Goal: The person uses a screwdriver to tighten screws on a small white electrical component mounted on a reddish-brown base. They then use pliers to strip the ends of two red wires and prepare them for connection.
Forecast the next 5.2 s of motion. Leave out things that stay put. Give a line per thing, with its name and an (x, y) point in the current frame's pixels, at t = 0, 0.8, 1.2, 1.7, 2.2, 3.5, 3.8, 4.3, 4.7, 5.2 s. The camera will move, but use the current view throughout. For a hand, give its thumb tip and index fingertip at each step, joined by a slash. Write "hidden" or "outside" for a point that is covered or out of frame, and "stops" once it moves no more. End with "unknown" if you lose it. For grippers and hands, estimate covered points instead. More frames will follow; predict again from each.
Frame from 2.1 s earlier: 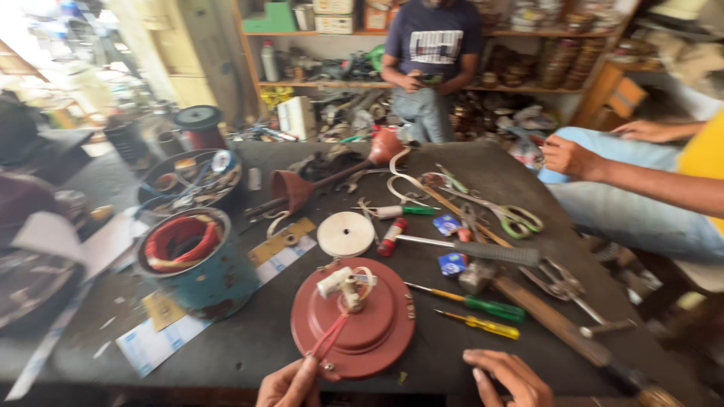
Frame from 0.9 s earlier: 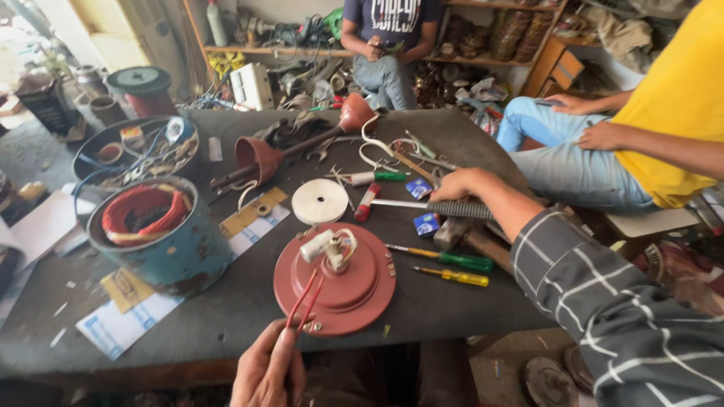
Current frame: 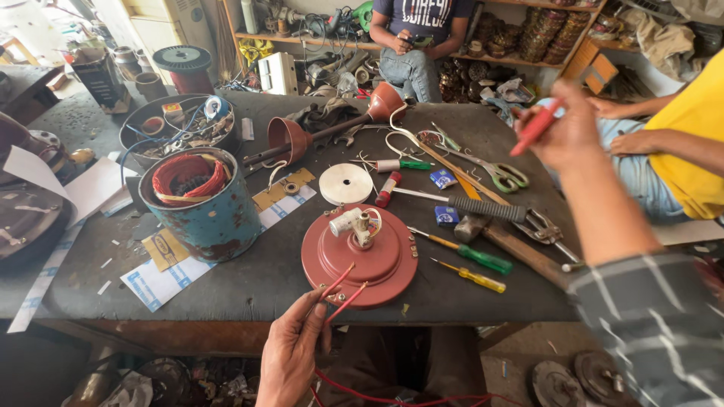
pair of red wires: (337, 295) (362, 301) (378, 313) (381, 323) (392, 340) (395, 349) (393, 338) (394, 336) (401, 338) (395, 329)
red-handled pliers: (537, 124) (498, 322) (480, 303) (467, 302) (504, 364) (487, 386) (497, 348) (478, 329) (485, 357) (489, 332)
left hand: (324, 301)/(336, 287) (350, 305)/(362, 295) (369, 315)/(378, 322) (375, 325)/(387, 321) (380, 337)/(388, 335) (387, 343)/(395, 340) (383, 335)/(388, 335) (382, 332)/(389, 334) (389, 336)/(397, 336) (386, 326)/(394, 333)
right hand: (546, 93)/(540, 98) (499, 371)/(493, 356) (499, 318)/(494, 300) (500, 313)/(494, 301) outside outside (538, 386)/(515, 369) (503, 344)/(488, 314) (526, 389)/(529, 397) (523, 355)/(511, 333)

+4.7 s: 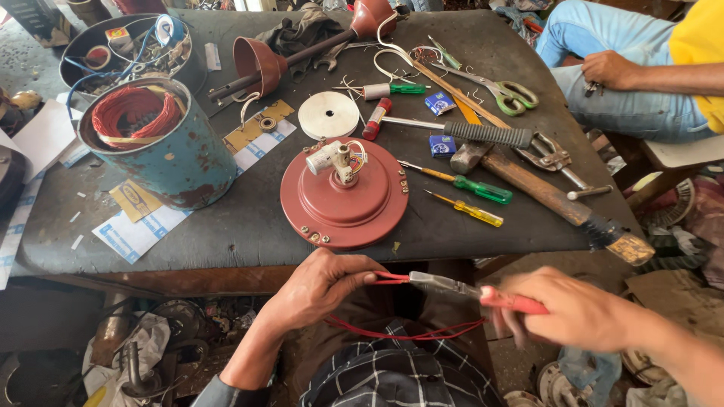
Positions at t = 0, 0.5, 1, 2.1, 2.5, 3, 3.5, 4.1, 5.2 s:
pair of red wires: (385, 278) (378, 269) (377, 267) (369, 267) (373, 271) (349, 261) (352, 258) (361, 271) (366, 278)
red-handled pliers: (473, 293) (478, 268) (460, 263) (462, 262) (467, 281) (469, 273) (449, 264) (473, 290) (482, 290)
left hand: (372, 278)/(380, 276) (367, 267)/(378, 273) (370, 268)/(383, 272) (372, 280)/(379, 287) (380, 283)/(388, 285) (359, 279)/(367, 284) (364, 282)/(370, 287) (370, 289)/(375, 294) (376, 299)/(378, 303)
right hand: (515, 320)/(518, 327) (513, 288)/(503, 267) (482, 281)/(488, 257) (484, 280)/(483, 248) (502, 307)/(498, 297) (506, 305)/(483, 282) (478, 283)/(476, 260) (518, 324)/(492, 322) (533, 320)/(499, 313)

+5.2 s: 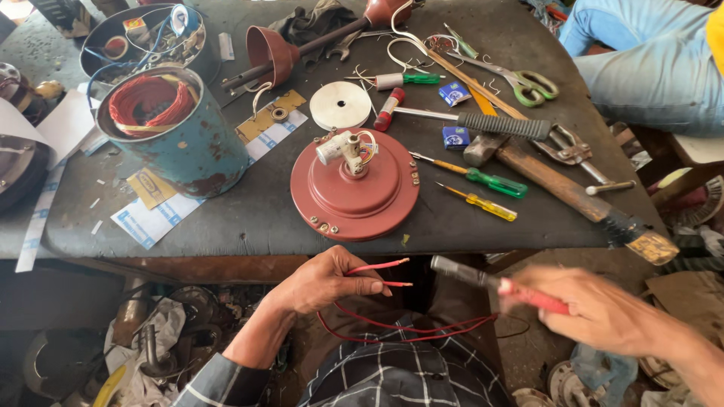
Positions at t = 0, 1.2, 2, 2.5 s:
pair of red wires: (373, 268) (381, 274) (384, 272) (359, 239)
red-handled pliers: (492, 284) (502, 304) (480, 264) (501, 141)
left hand: (383, 289)/(385, 294) (385, 285)/(392, 290) (389, 280)/(395, 285) (367, 272)/(379, 273)
right hand: (544, 315)/(509, 307) (563, 335)/(548, 341) (517, 284)/(515, 266) (551, 180)/(548, 179)

